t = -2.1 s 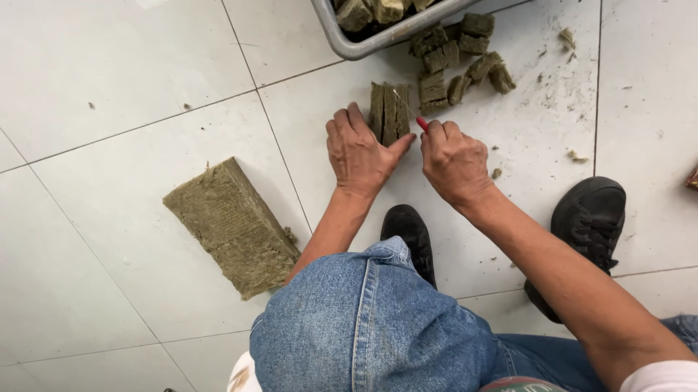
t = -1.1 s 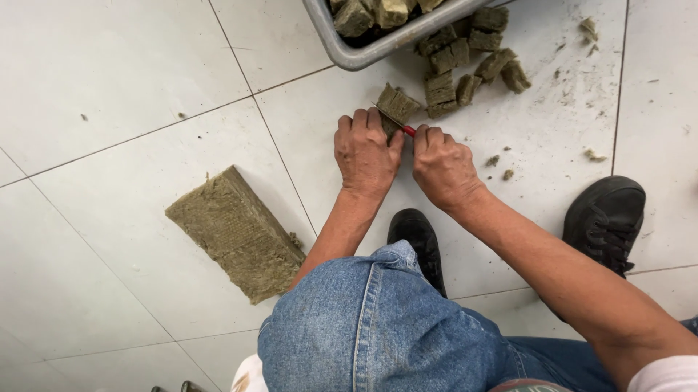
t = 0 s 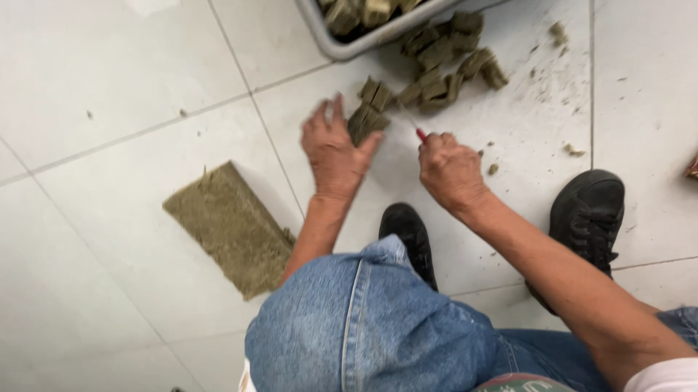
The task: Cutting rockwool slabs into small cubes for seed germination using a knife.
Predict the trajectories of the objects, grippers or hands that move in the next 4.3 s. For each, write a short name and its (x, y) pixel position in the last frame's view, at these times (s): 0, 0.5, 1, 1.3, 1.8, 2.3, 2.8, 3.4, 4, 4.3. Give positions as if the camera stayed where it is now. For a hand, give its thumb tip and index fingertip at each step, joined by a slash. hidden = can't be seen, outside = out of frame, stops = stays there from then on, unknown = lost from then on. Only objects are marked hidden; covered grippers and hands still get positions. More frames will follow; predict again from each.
red-handled knife: (418, 131) (392, 137) (392, 134) (389, 133) (411, 160) (413, 176) stops
small rockwool block: (368, 120) (382, 122) (386, 121) (382, 122) (337, 127) (403, 89) outside hidden hidden hidden
left hand: (375, 135)/(335, 101) (390, 144)/(364, 112) (390, 143)/(367, 116) (386, 140)/(366, 117) (348, 134)/(326, 120) (355, 74)/(399, 39) outside unknown
right hand: (424, 152)/(431, 153) (404, 152)/(414, 152) (412, 156)/(413, 149) (411, 160)/(412, 149) (431, 179)/(432, 168) (435, 108)/outside outside unknown

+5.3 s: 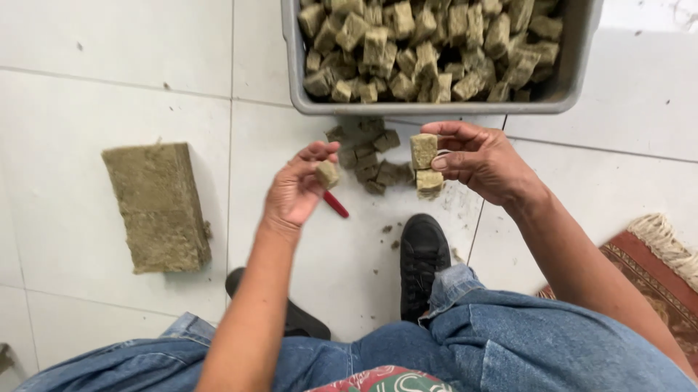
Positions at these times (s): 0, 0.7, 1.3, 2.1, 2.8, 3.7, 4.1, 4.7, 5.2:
joined pair of rockwool cubes: (426, 163) outside (494, 47) hidden hidden hidden hidden hidden hidden
rockwool cube: (326, 173) (384, 0) hidden hidden hidden hidden hidden hidden hidden
rockwool cube chunk: hidden (429, 203) (429, 203) (436, 186) (507, 91) hidden hidden hidden hidden
rockwool cube: (366, 169) (366, 169) (366, 169) (368, 177) (460, 99) (416, 90) hidden hidden hidden
handful of rockwool cubes: hidden (392, 201) (392, 201) (392, 201) (392, 201) (392, 201) (392, 201) (383, 194) (427, 146)
left hand: (320, 164)/(325, 148) outside (363, 155)/(359, 158) (368, 188)/(355, 159) (481, 97)/(475, 75) (414, 68)/(427, 63) (407, 65)/(401, 31) (387, 183)/(369, 161) (388, 135)/(420, 126)
right hand: (436, 161)/(425, 132) outside (496, 61)/(473, 13) (431, 195)/(424, 174) (503, 102)/(501, 79) (503, 59)/(527, 11) (437, 74)/(447, 39) (375, 220)/(395, 173) (447, 167)/(451, 127)

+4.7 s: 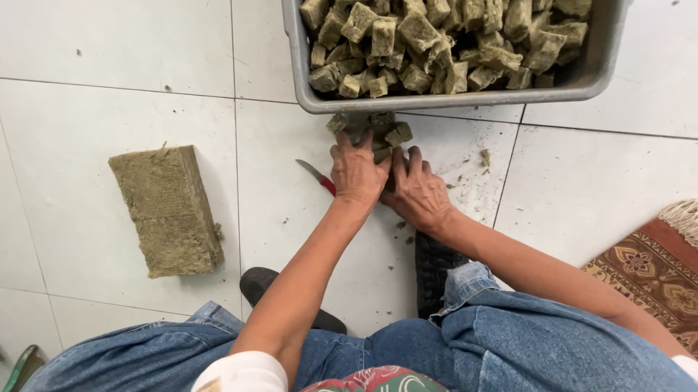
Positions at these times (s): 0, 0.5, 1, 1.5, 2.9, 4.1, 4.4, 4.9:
handful of rockwool cubes: (387, 169) (438, 118) (511, 47) (466, 55) (413, 80) hidden hidden hidden
clump of rockwool cubes: (393, 131) (393, 131) (393, 131) (393, 131) (393, 131) (393, 131) (397, 111) (382, 124)
left hand: (391, 156)/(371, 132) (391, 109)/(430, 94) (508, 40)/(509, 25) (478, 35)/(473, 39) (418, 72)/(450, 50) outside (333, 132)/(320, 111) (380, 131)/(378, 119)
right hand: (378, 198)/(401, 146) (461, 142)/(467, 93) (563, 36)/outside outside (446, 83)/(433, 51) (423, 42)/(416, 20) (406, 150)/(396, 122) (401, 139)/(390, 115)

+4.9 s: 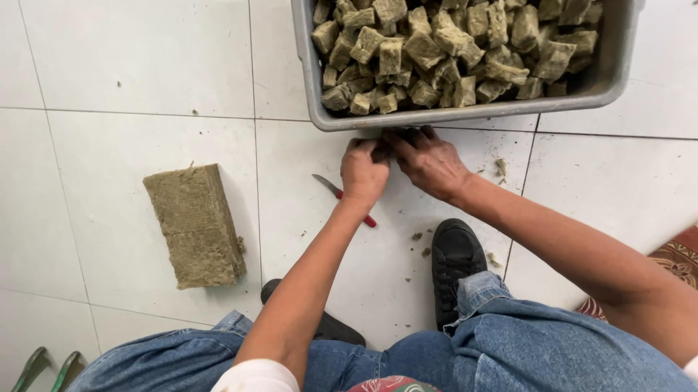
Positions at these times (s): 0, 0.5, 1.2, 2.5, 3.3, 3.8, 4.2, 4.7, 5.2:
large rockwool slab: (195, 225) (195, 225) (195, 225) (195, 225) (170, 239) (224, 205) (284, 200) stops
clump of rockwool cubes: (386, 146) (405, 118) (374, 59) outside hidden hidden hidden hidden hidden
left hand: (384, 153)/(382, 141) (400, 143)/(405, 120) (376, 61)/(371, 29) (466, 18)/(458, 11) (174, 249)/(146, 233) (233, 211)/(200, 181) (259, 110)/(245, 90) (300, 151)/(290, 131) (262, 181)/(252, 167)
right hand: (404, 160)/(391, 138) (405, 160)/(410, 118) (541, 57)/(553, 23) outside (473, 164)/(483, 139) (445, 179)/(440, 168) (574, 25)/(569, 16) (345, 7)/outside (362, 24)/outside

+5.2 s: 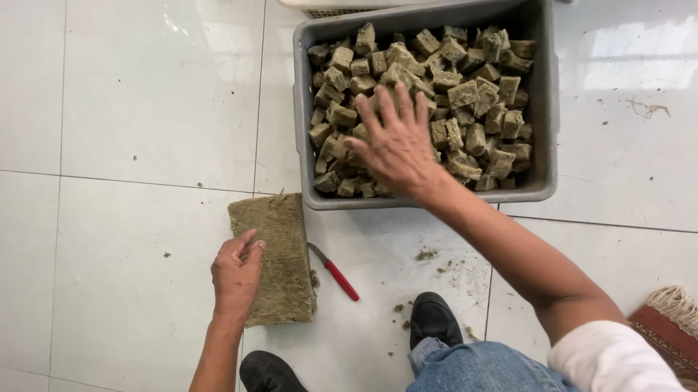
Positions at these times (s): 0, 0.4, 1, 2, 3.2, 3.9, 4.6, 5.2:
red-handled knife: (334, 271) (334, 271) (334, 271) (367, 255) (350, 255) (296, 242) (278, 238) (273, 236)
large rockwool slab: (274, 259) (274, 259) (270, 257) (286, 261) (271, 267) (325, 276) (318, 265) (318, 267)
left hand: (261, 243)/(254, 231) (250, 247)/(242, 236) (273, 274)/(244, 267) (309, 237)/(244, 240) (241, 238)/(217, 215) (271, 242)/(272, 238) (262, 232)/(266, 235) (265, 235)/(265, 235)
right hand: (349, 137)/(362, 94) (404, 74)/(423, 65) (348, 279)/(341, 261) (375, 264)/(370, 268) (353, 266)/(352, 259) (312, 258)/(303, 241) (304, 256)/(284, 232) (294, 252)/(284, 230)

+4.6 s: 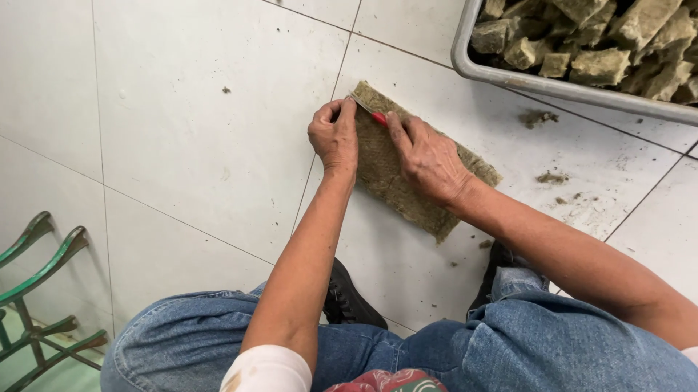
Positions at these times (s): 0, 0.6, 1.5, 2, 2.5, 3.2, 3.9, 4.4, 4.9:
red-handled knife: (376, 115) (367, 110) (371, 117) (372, 120) (391, 137) (419, 153) (453, 174) (485, 198) (500, 212)
large rockwool slab: (410, 162) (409, 164) (404, 164) (401, 166) (399, 170) (397, 169) (398, 166) (403, 168) (408, 169)
left hand: (350, 101)/(351, 106) (351, 105)/(349, 105) (379, 151)/(362, 102) (377, 152)/(360, 104) (385, 154)/(358, 109) (386, 153)/(360, 106) (387, 153)/(359, 107) (388, 156)/(357, 108) (450, 182)/(374, 115)
right hand: (409, 151)/(393, 110) (396, 142)/(386, 106) (389, 147)/(387, 114) (386, 148)/(389, 121) (421, 169)/(409, 132) (454, 186)/(439, 149) (488, 199)/(474, 171) (511, 228)/(504, 199) (528, 235)/(523, 206)

